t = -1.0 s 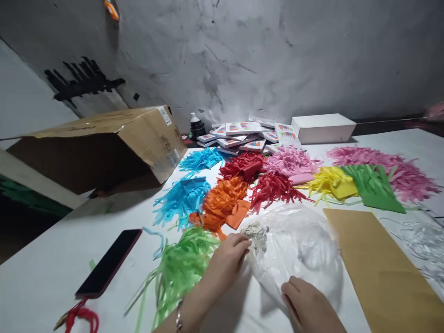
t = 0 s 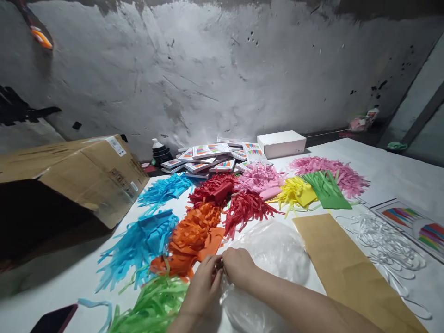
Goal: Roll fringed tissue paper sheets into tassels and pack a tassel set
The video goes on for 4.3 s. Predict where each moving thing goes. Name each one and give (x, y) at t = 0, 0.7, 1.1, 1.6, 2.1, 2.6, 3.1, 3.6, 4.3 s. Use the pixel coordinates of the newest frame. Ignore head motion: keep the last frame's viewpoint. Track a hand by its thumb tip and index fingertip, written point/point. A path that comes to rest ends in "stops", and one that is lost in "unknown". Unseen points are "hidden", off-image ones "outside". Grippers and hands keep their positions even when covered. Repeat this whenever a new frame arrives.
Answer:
clear plastic bag: (267, 268) (265, 285) stops
stack of folded yellow fringed sheets: (297, 193) (297, 190) (305, 207) (251, 229) (250, 308) (248, 307) (250, 304) (256, 305) (260, 310)
left hand: (222, 269)/(227, 264) (281, 214)/(285, 214) (300, 191)/(301, 192) (260, 231)/(255, 226) (238, 328)/(242, 323) (243, 325)/(247, 324) (242, 324)/(246, 320) (248, 330)/(248, 325) (242, 326)/(248, 322)

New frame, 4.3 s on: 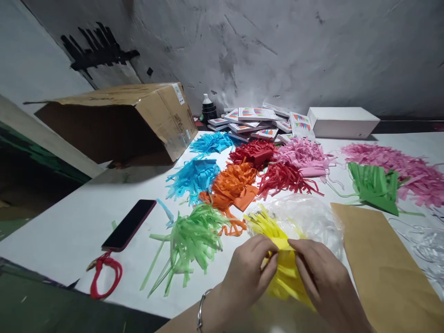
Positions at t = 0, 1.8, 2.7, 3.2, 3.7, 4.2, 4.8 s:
clear plastic bag: (305, 225) (305, 225) (305, 225) (305, 225) (301, 208) (297, 214) (297, 214)
stack of folded yellow fringed sheets: (281, 254) (339, 177) stops
yellow fringed tissue sheet: hidden (340, 228) outside (299, 307) (278, 229) (295, 254) (274, 274)
left hand: (273, 255)/(280, 254) (373, 215)/(375, 199) outside outside (292, 226)/(293, 222) (284, 278)/(287, 266) (254, 292)/(271, 275)
right hand: (299, 253)/(288, 243) (380, 246)/(370, 233) outside (317, 327)/(304, 313) (288, 229)/(290, 220) (331, 256)/(318, 243) (298, 306)/(283, 288)

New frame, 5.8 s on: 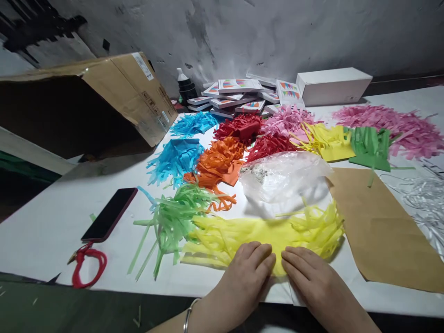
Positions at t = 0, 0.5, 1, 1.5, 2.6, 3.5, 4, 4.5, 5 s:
left hand: (269, 274)/(277, 260) (256, 272)/(266, 270) (266, 274)/(269, 266) (262, 266)/(268, 267) (259, 259)/(268, 264) (258, 227)/(255, 235) (261, 244)/(268, 248) (253, 237)/(251, 244) (259, 244)/(259, 235)
right hand: (295, 275)/(280, 265) (298, 274)/(287, 267) (294, 275)/(289, 270) (295, 266)/(287, 267) (301, 265)/(295, 246) (286, 248)/(275, 247) (281, 250)/(271, 250) (289, 239)/(290, 253) (281, 243)/(274, 251)

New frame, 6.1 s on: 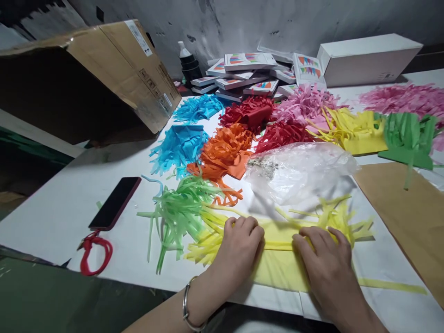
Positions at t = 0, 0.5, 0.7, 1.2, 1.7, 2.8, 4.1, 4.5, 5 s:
yellow fringed tissue sheet: (277, 245) (274, 246) (274, 249) (284, 249) (289, 249) (321, 269) (310, 233) (317, 224) (320, 224)
left hand: (258, 237)/(261, 241) (270, 246)/(268, 253) (269, 246)/(269, 254) (261, 244)/(263, 248) (276, 247)/(270, 252) (312, 290)/(329, 279) (306, 241)/(309, 237) (311, 176)/(325, 174) (319, 185)/(319, 188)
right hand: (303, 247)/(293, 244) (282, 251)/(277, 258) (287, 253)/(284, 267) (307, 253)/(301, 254) (306, 246)/(307, 254) (359, 290)/(330, 264) (313, 202)/(310, 216) (326, 199)/(329, 211) (328, 201)/(333, 212)

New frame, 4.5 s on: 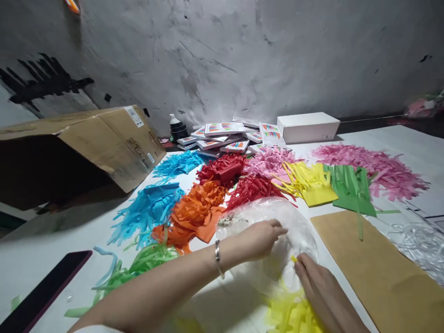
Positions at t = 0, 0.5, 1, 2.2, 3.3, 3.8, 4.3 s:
clear plastic bag: (271, 242) (271, 238) (273, 240) (274, 253) stops
yellow fringed tissue sheet: (293, 301) (291, 302) (296, 310) outside outside outside outside
left hand: (278, 237)/(291, 233) (290, 244)/(291, 247) (294, 251)/(293, 253) outside outside outside unknown
right hand: (297, 263)/(303, 278) (299, 265)/(306, 280) (304, 265)/(304, 280) outside outside outside outside

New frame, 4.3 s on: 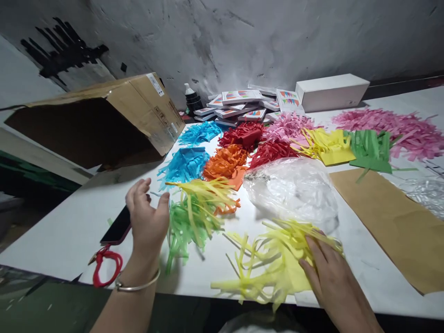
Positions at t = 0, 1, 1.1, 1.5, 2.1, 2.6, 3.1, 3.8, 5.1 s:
yellow fringed tissue sheet: (243, 239) (201, 194) stops
yellow fringed tissue sheet: (284, 264) (285, 255) (283, 252) (287, 255) (279, 243) (277, 241) (281, 244) (273, 245) (268, 249)
right hand: (303, 258)/(304, 238) (292, 292)/(284, 265) (283, 293)/(282, 259) (303, 247)/(306, 230) (294, 241)/(296, 251) (296, 262)/(284, 256) (290, 259)/(284, 260) (292, 241)/(293, 251) (289, 254)/(279, 251)

